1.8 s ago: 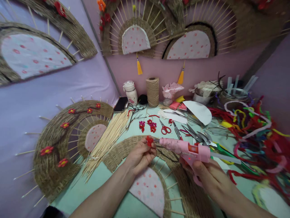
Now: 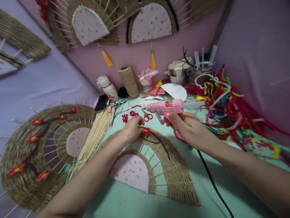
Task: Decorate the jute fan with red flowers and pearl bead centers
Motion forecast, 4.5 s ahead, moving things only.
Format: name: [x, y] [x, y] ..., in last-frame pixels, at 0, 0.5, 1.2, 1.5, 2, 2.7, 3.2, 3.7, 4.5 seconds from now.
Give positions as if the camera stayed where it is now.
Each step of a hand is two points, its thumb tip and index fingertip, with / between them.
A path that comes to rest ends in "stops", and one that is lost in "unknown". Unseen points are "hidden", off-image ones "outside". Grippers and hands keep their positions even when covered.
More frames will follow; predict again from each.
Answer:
pink hot glue gun: [169, 108] [168, 109] [168, 109] [168, 109] [171, 106] [172, 106] [173, 106] [176, 102] [186, 92]
left hand: [145, 129]/[143, 125] [145, 129]/[144, 126] [144, 129]/[145, 125] [146, 130]/[145, 125] [129, 133]/[129, 136] [146, 140]/[147, 134] [149, 140]/[149, 133] [139, 130]/[138, 126] [149, 106]/[151, 106]
right hand: [168, 111]/[168, 126] [167, 112]/[169, 128] [167, 112]/[169, 128] [167, 113]/[170, 129] [171, 110]/[171, 125] [169, 112]/[174, 124] [172, 110]/[173, 124] [174, 106]/[174, 119] [189, 94]/[182, 113]

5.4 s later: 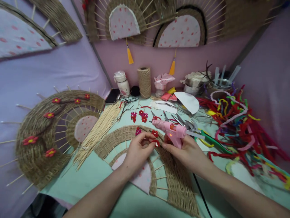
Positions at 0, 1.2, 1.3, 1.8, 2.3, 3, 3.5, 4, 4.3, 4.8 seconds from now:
pink hot glue gun: [171, 130] [185, 119] [190, 116] [189, 115] [184, 119] [178, 124] [177, 124] [177, 123] stops
small red flower bud: [156, 143] [156, 120] [158, 119] [165, 114] [171, 110] stops
red flower with pearl center: [144, 119] hidden hidden [144, 119] [147, 119] [149, 122] [148, 121] [148, 120] [145, 123] [147, 130]
left hand: [156, 143]/[155, 139] [154, 121]/[157, 121] [151, 111]/[155, 108] [142, 118]/[146, 118] [149, 117]/[146, 115] [151, 121]/[148, 119] [150, 120]/[147, 119] [150, 120]/[147, 118] [146, 121]/[145, 121] [146, 126]/[147, 128]
right hand: [163, 142]/[167, 145] [174, 131]/[178, 134] [178, 128]/[181, 132] [179, 127]/[180, 129] unknown

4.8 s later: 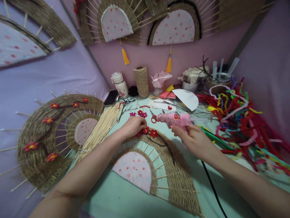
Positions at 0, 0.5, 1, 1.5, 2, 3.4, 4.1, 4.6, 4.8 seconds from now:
pink hot glue gun: [176, 120] [176, 120] [176, 120] [176, 121] [177, 120] [191, 112] stops
left hand: [145, 126]/[146, 128] [145, 126]/[147, 128] [145, 127]/[146, 129] [145, 127]/[146, 129] [137, 121]/[141, 120] [127, 124]/[128, 123] [134, 120]/[133, 121] [136, 120]/[134, 120] [135, 120]/[135, 119]
right hand: [172, 125]/[176, 136] [172, 124]/[176, 137] [172, 125]/[175, 137] [172, 126]/[175, 137] [173, 124]/[173, 135] [185, 116]/[182, 127] [188, 115]/[184, 125] [186, 115]/[187, 129] [186, 116]/[188, 129]

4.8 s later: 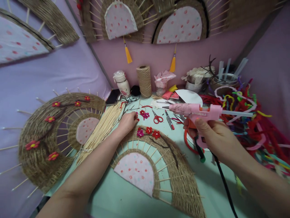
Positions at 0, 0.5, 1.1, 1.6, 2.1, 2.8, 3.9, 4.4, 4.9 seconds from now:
pink hot glue gun: [198, 113] [192, 117] [180, 129] [178, 134] [176, 136] [176, 136] [180, 131] [184, 126] [185, 125]
small red flower bud: [137, 118] [138, 122] [147, 131] [146, 130] [149, 131] [149, 131] [149, 132] hidden hidden
left hand: [137, 120]/[138, 119] [140, 122]/[140, 119] [148, 131]/[147, 128] [147, 131]/[145, 128] [150, 133]/[148, 131] [149, 133]/[148, 131] [148, 134]/[147, 132] [168, 144]/[170, 146] [169, 144]/[170, 146]
right hand: [193, 118]/[194, 132] [188, 121]/[183, 133] [177, 134]/[183, 150] [176, 139]/[180, 154] [174, 140]/[179, 155] [173, 142]/[184, 156] [178, 136]/[183, 153] [182, 132]/[184, 146] [184, 131]/[178, 141]

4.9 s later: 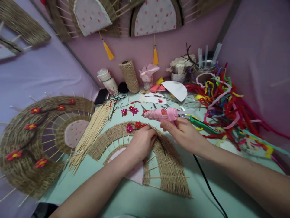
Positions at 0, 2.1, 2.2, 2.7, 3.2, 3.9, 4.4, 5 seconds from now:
pink hot glue gun: [163, 114] [165, 113] [165, 114] [164, 114] [167, 112] [169, 109] [167, 111] [166, 113]
small red flower: [123, 111] [123, 111] [123, 111] [123, 111] [123, 111] [123, 111] [122, 111] [118, 117]
left hand: [156, 135]/[158, 137] [150, 145]/[157, 135] [150, 144]/[156, 134] [150, 144]/[157, 134] [129, 129]/[133, 124] [123, 105]/[126, 104] [120, 109]/[123, 110] [118, 112]/[116, 113]
right hand: [161, 120]/[160, 130] [162, 119]/[164, 131] [162, 119]/[163, 131] [162, 120]/[163, 131] [165, 116]/[172, 132] [165, 114]/[165, 124] [163, 114]/[165, 125] [162, 117]/[168, 130]

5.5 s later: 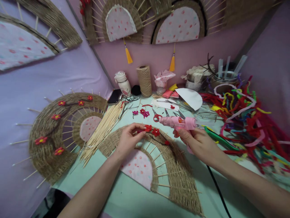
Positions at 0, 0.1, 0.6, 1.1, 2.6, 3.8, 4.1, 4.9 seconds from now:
pink hot glue gun: [179, 124] [179, 124] [177, 127] [181, 124] hidden [174, 143] [173, 143] [175, 135]
small red flower: [145, 130] [146, 129] [142, 127] [129, 123] [143, 134] [140, 138] [140, 139] [144, 139]
left hand: [147, 132]/[145, 130] [147, 132]/[145, 129] [144, 131]/[139, 122] [130, 125]/[127, 121] [144, 136]/[139, 131] [144, 139]/[140, 135] stops

